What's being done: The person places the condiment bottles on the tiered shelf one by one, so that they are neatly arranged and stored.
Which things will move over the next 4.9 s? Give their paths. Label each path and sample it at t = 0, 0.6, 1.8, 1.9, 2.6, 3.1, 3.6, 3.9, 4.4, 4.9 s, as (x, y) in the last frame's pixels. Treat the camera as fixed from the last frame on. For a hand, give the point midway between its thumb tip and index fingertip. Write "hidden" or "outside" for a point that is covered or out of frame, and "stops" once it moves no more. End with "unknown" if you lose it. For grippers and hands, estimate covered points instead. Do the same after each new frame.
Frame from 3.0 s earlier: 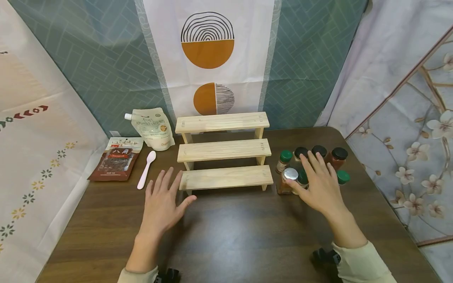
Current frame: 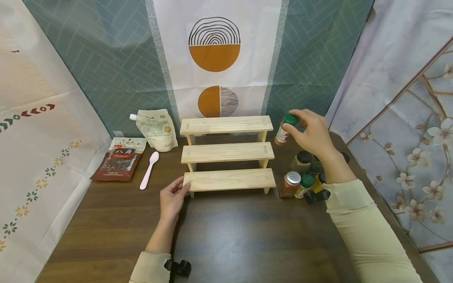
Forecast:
green-capped bottle of reddish spice: (286, 129) (264, 119) (222, 114) (219, 114) (201, 111) (194, 111) stops
right hand: (285, 119) (261, 107) (216, 103) (212, 103) (195, 100) (187, 102) (207, 110) (219, 117) (243, 132) (258, 139)

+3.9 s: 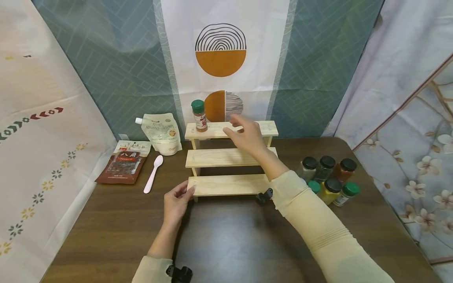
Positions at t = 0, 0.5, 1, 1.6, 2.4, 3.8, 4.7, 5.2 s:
black-capped jar of beige powder: (307, 168) (307, 168) (307, 168) (307, 168) (307, 168) (302, 166) (306, 142) (298, 128)
right hand: (224, 122) (248, 137) (263, 144) (291, 145) (306, 159) (298, 158) (303, 131) (294, 116)

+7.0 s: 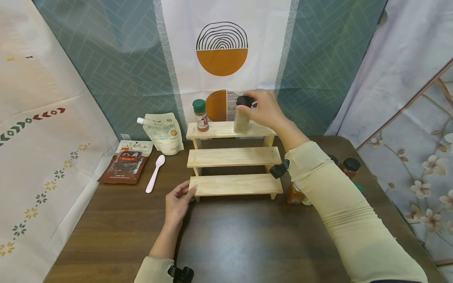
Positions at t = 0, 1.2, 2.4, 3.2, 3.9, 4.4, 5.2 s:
black-capped jar of beige powder: (243, 115) (233, 114) stops
black-capped jar of green herbs: (332, 159) (332, 159) (332, 159) (332, 159) (332, 159) (334, 170) (332, 169)
right hand: (237, 101) (229, 101) (283, 122) (312, 139) (325, 152) (326, 158) (323, 158)

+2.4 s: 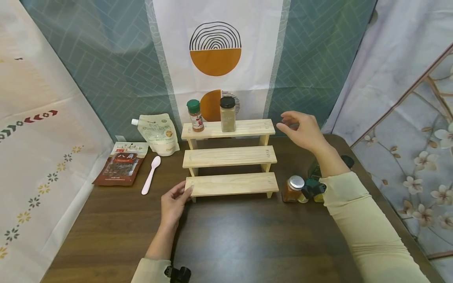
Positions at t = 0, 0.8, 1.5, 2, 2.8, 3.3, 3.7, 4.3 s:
black-capped jar of green herbs: (315, 169) (315, 169) (315, 169) (323, 168) (321, 166) (320, 156) (318, 141) (304, 126)
right hand: (277, 121) (306, 138) (319, 150) (320, 156) (318, 156) (318, 145) (316, 130) (302, 112)

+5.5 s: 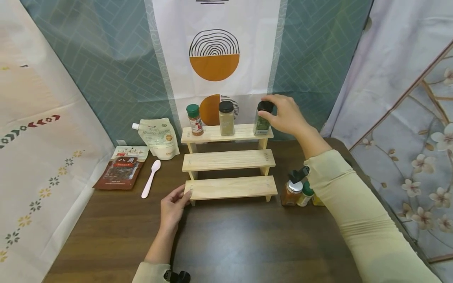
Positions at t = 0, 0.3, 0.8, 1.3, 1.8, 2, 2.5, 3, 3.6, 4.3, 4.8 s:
black-capped jar of red powder: (335, 173) (335, 173) (335, 173) (335, 173) (335, 173) (335, 173) (335, 173) (335, 173) (338, 172) (337, 167) (329, 156)
right hand: (258, 106) (256, 105) (256, 105) (276, 112) (295, 130) (302, 133) (320, 143) (335, 159) (337, 163) (336, 158) (329, 146)

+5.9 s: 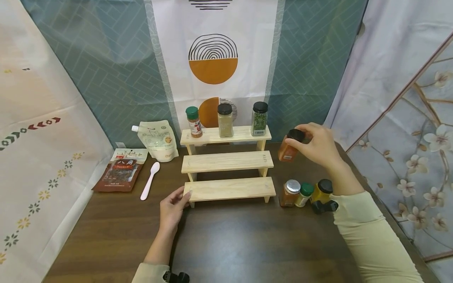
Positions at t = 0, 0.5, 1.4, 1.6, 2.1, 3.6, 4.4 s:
black-capped jar of red powder: (291, 146) (275, 147) (253, 149) (247, 150) (235, 151) (196, 151) (192, 152)
right hand: (289, 136) (272, 137) (248, 140) (243, 140) (229, 142) (186, 141) (182, 142)

